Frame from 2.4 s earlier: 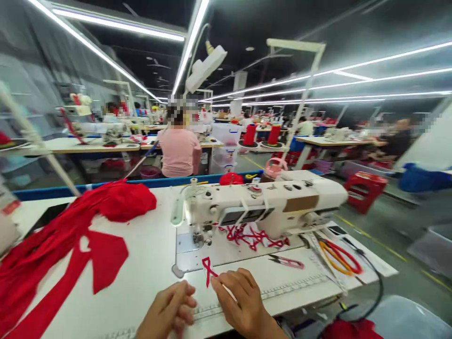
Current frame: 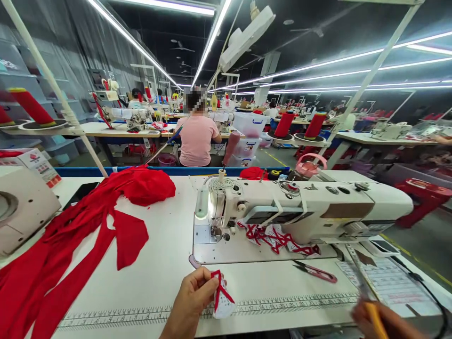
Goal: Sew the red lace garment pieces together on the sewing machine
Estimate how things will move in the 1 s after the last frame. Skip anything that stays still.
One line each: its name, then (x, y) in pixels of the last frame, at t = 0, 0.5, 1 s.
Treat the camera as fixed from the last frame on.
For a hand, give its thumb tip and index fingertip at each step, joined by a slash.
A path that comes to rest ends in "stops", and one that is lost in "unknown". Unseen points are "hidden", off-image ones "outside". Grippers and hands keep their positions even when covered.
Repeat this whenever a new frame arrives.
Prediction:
small white lace piece with red crossed trim: (222, 294) (229, 304) (232, 307)
left hand: (219, 273)/(211, 289) (223, 282)/(216, 294) (226, 284)/(219, 297)

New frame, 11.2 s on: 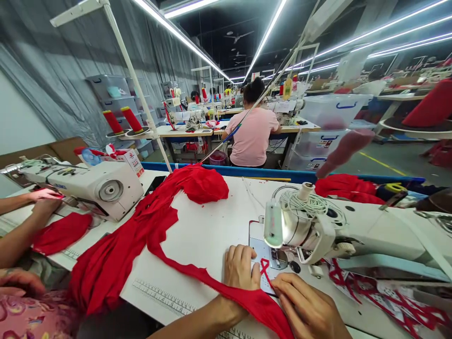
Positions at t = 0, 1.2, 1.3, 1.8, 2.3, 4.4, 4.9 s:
long narrow red fabric piece: (215, 285) (215, 285) (215, 285) (215, 285) (215, 285) (265, 303) (264, 303)
left hand: (251, 264)/(255, 261) (250, 264)/(255, 260) (249, 262)/(256, 261) (249, 259)/(256, 259) (244, 273)/(252, 258) (232, 312)/(232, 279) (244, 322)/(244, 287)
right hand: (289, 289)/(274, 286) (287, 291)/(272, 288) (287, 290)/(272, 287) (282, 285)/(268, 281) (279, 284)/(266, 281) unknown

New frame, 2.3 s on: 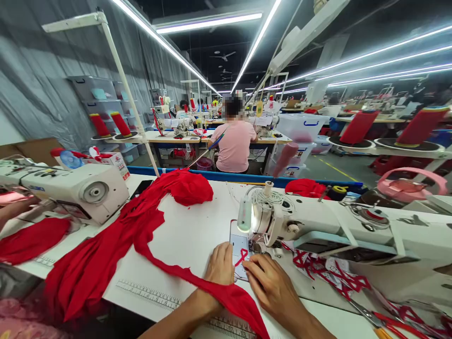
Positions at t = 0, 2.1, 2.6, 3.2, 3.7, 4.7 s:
long narrow red fabric piece: (199, 282) (238, 282) (239, 283) (243, 287) (252, 292) (192, 263)
left hand: (224, 268)/(232, 253) (212, 300)/(213, 270) (222, 307)/(223, 276) (230, 306)/(231, 278) (226, 302)/(231, 279) (231, 248)/(231, 247)

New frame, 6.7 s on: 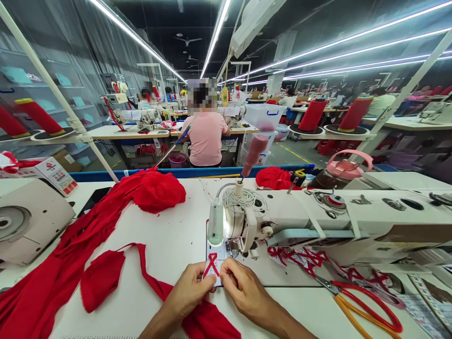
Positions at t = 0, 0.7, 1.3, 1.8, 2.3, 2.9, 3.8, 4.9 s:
small white lace piece with red crossed trim: (211, 267) (208, 259) (204, 262) (204, 261) (204, 260) (205, 262) (205, 263) (206, 268)
scissors with red and yellow handles: (352, 301) (343, 300) (289, 297) (245, 295) (244, 294) (245, 295) (247, 297) (248, 293)
left hand: (220, 275)/(218, 281) (220, 267)/(212, 278) (212, 266)/(209, 278) (213, 267)/(209, 277) (215, 267)/(212, 276) (216, 267)/(214, 276) (215, 271)/(212, 279) (217, 277)/(212, 285)
right hand: (224, 271)/(226, 281) (367, 311)/(346, 293) unknown

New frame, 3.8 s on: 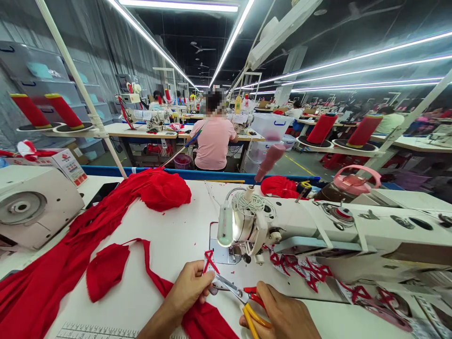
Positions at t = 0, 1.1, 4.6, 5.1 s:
small white lace piece with red crossed trim: (210, 264) (212, 268) (226, 311) (237, 329)
scissors with red and yellow handles: (249, 302) (250, 298) hidden (257, 333)
left hand: (220, 273)/(215, 281) (222, 279)/(215, 286) (220, 288)/(215, 310) (237, 307)/(238, 331)

